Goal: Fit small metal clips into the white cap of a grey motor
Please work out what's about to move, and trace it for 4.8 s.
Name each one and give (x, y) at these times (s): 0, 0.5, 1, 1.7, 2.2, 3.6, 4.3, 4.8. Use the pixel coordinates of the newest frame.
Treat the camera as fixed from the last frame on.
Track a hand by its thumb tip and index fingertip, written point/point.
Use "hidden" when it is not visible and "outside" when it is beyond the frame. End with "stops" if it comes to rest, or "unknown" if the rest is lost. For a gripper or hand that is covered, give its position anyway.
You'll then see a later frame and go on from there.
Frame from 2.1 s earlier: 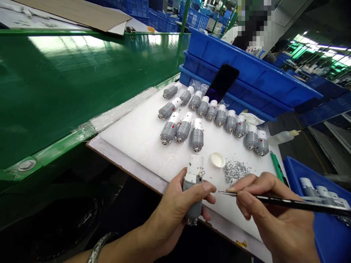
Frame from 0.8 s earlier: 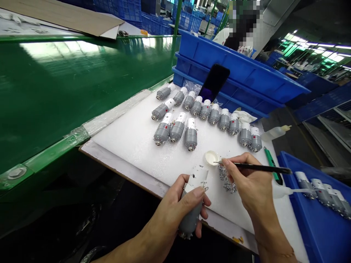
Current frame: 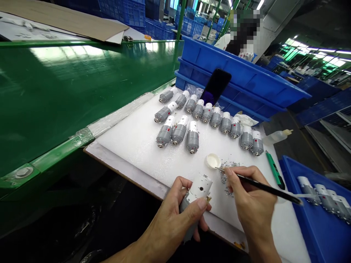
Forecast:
grey motor with white cap: (195, 206) (201, 217) (202, 216) (201, 212) (197, 203) (191, 192) stops
black metal tweezers: (259, 186) (270, 231) (264, 231) (261, 232) (249, 235) (244, 236) (235, 238) (236, 236)
left hand: (207, 194)/(197, 194) (207, 194)/(208, 203) (209, 195)/(208, 203) (209, 197)/(205, 200) (202, 198)/(199, 194) (204, 194)/(192, 189) (204, 196)/(192, 192) (203, 193)/(189, 189)
right hand: (230, 171)/(234, 177) (240, 201)/(249, 216) (236, 203)/(242, 215) (234, 203)/(241, 216) (228, 208)/(237, 223) (223, 210)/(231, 225) (219, 217)/(226, 229) (223, 217)/(234, 230)

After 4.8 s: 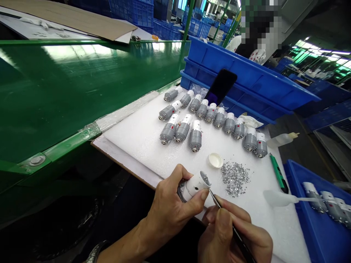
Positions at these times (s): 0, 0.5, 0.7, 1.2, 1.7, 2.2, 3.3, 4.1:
grey motor with white cap: (190, 188) (187, 216) (188, 218) (187, 196) (187, 191) (187, 192) (183, 190) (182, 187)
black metal tweezers: (235, 232) (254, 233) (258, 237) (266, 234) (254, 233) (253, 234) (253, 228) (249, 225)
left hand: (203, 190)/(189, 186) (200, 181)/(208, 233) (202, 181)/(208, 231) (205, 187)/(194, 192) (202, 189)/(190, 182) (202, 190)/(189, 183) (195, 188)/(187, 189) (194, 186)/(185, 188)
right hand: (222, 214)/(233, 227) (230, 216)/(244, 223) (229, 212)/(239, 218) (228, 207)/(236, 214) (225, 204)/(231, 212) (223, 202)/(228, 212) (220, 199)/(225, 211) (219, 196)/(223, 208)

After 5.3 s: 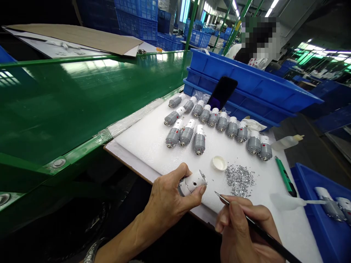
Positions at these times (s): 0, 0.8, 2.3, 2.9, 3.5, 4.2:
grey motor with white cap: (188, 186) (191, 211) (190, 208) (190, 208) (192, 200) (188, 170)
black metal tweezers: (258, 229) (252, 228) (246, 230) (249, 229) (267, 226) (252, 224)
left hand: (201, 187)/(189, 186) (202, 178)/(211, 219) (206, 179)/(199, 196) (203, 176)/(205, 214) (210, 167)/(205, 190) (203, 171)/(191, 165)
right hand: (232, 203)/(235, 213) (229, 210)/(240, 217) (222, 205)/(227, 209) (221, 205)/(227, 209) (234, 200)/(240, 206) (225, 200)/(227, 201)

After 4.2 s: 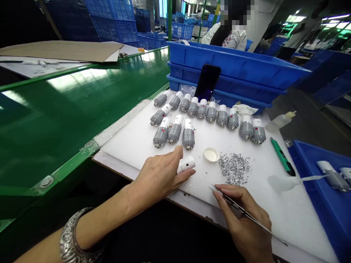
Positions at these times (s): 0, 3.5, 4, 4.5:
grey motor with white cap: (179, 168) hidden hidden outside
black metal tweezers: (247, 213) hidden outside outside

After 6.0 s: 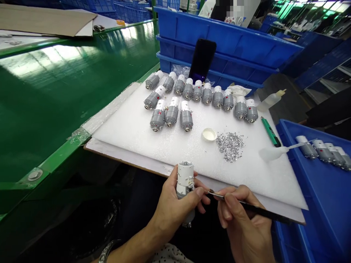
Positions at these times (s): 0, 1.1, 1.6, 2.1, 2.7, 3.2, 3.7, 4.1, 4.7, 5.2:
grey motor with white cap: (186, 194) (186, 194) (177, 179) (186, 178) (186, 179) (188, 180) (186, 183) (184, 182) (187, 192) (189, 197)
black metal tweezers: (250, 207) (241, 131) (257, 134) (250, 192) (254, 190) (259, 191) (236, 130) (237, 127) (267, 192) (267, 198)
left hand: (207, 186)/(197, 176) (203, 180)/(201, 183) (196, 167)/(194, 162) (201, 163)/(200, 160) (204, 165)/(202, 162) (204, 169)/(202, 164) (198, 168)/(202, 174) (192, 165)/(197, 173) (190, 167)/(207, 187) (184, 166)/(208, 189)
right hand: (228, 195)/(228, 204) (216, 129)/(223, 136) (217, 134)/(224, 140) (216, 184)/(223, 184) (216, 179)/(219, 181) (217, 180)/(222, 188) (212, 132)/(219, 138) (211, 130)/(218, 137) (229, 170)/(232, 184) (233, 178)/(236, 186)

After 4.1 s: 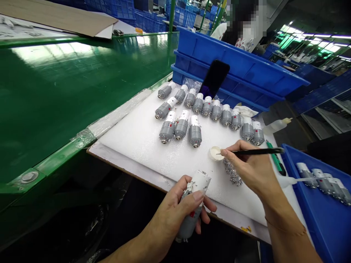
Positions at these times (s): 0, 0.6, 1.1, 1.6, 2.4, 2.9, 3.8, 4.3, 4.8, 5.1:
grey motor with white cap: (194, 205) (196, 217) (196, 222) (200, 227) (201, 226) (201, 221) (200, 217) (194, 229) (196, 234) (196, 226)
black metal tweezers: (250, 152) (290, 236) (290, 243) (277, 244) (273, 243) (271, 242) (267, 242) (283, 251) (271, 250) (291, 225)
left hand: (204, 188)/(206, 196) (200, 189)/(217, 214) (192, 185)/(218, 217) (191, 187)/(220, 222) (196, 191)/(216, 229) (198, 196)/(211, 220) (202, 197)/(207, 212) (192, 189)/(217, 230) (195, 191)/(223, 232) (200, 194)/(213, 222)
right hand: (222, 150)/(228, 158) (245, 201)/(248, 218) (248, 211)/(254, 222) (246, 213)/(243, 227) (239, 210)/(239, 225) (235, 211)/(237, 226) (230, 211)/(233, 222) (253, 224)/(259, 234) (248, 228)/(252, 235) (253, 200)/(253, 200)

